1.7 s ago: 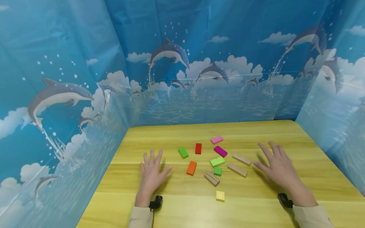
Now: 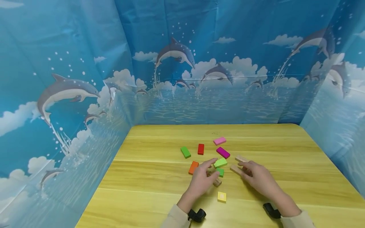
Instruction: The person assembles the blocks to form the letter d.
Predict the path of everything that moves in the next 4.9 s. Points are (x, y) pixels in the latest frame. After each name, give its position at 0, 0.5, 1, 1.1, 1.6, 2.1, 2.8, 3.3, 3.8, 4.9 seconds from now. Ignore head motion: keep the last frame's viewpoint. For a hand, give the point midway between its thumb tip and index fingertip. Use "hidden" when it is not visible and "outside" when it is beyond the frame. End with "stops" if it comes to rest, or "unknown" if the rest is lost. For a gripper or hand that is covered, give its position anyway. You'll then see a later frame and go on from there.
plain wooden rectangular block: (237, 170) (239, 173) (239, 175) (239, 175) (236, 180) (234, 181) stops
left hand: (224, 165) (235, 172) (238, 177) (238, 177) (240, 182) (239, 186) (241, 187) (243, 190) (242, 190) unknown
right hand: (244, 169) (241, 170) (242, 174) (242, 174) (238, 178) (236, 180) (237, 180) (243, 171) (247, 157) (248, 159)

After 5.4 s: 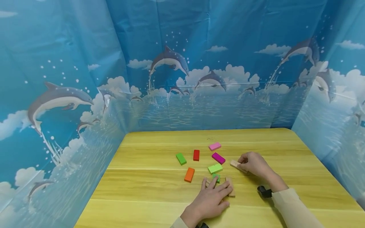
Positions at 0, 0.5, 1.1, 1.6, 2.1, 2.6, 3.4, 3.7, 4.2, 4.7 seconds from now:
plain wooden rectangular block: (238, 167) (239, 168) (238, 167) (234, 167) (229, 168) (227, 169) stops
right hand: (243, 165) (242, 165) (239, 161) (236, 162) (233, 163) (232, 164) (232, 166) (232, 166) (232, 166) (233, 161)

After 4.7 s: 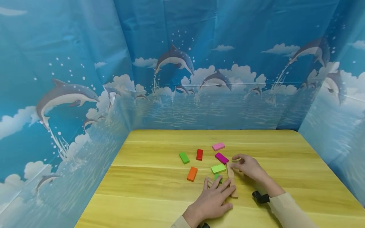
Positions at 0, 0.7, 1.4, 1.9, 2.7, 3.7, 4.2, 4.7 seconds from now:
right hand: (237, 162) (237, 159) (232, 154) (225, 154) (223, 155) (227, 148) (231, 151) (232, 153)

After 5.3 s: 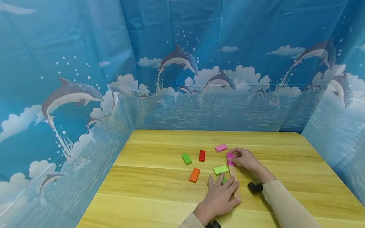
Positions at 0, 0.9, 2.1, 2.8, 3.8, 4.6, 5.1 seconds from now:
right hand: (235, 156) (235, 157) (238, 149) (234, 143) (229, 145) (229, 148) (229, 144)

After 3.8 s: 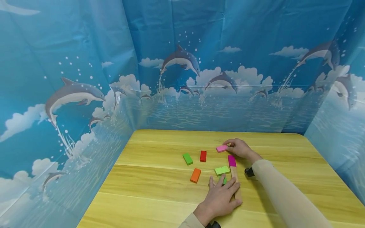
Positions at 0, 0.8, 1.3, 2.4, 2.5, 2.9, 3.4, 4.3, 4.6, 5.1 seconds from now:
light pink block: (222, 148) (224, 149) (225, 147) (231, 147) (231, 147) (230, 149) stops
right hand: (230, 146) (231, 149) (231, 145) (235, 146) (235, 146) (235, 147) (235, 148) (238, 152) (238, 157) (240, 164)

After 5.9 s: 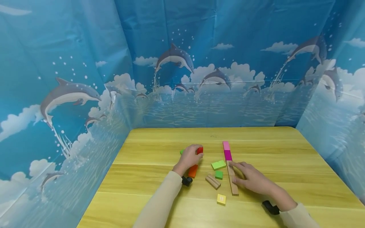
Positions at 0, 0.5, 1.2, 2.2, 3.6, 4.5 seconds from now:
red block: (200, 151) (200, 152) (200, 151) (202, 153) (216, 157) (220, 158)
left hand: (209, 150) (208, 150) (208, 151) (207, 149) (223, 155) (226, 156)

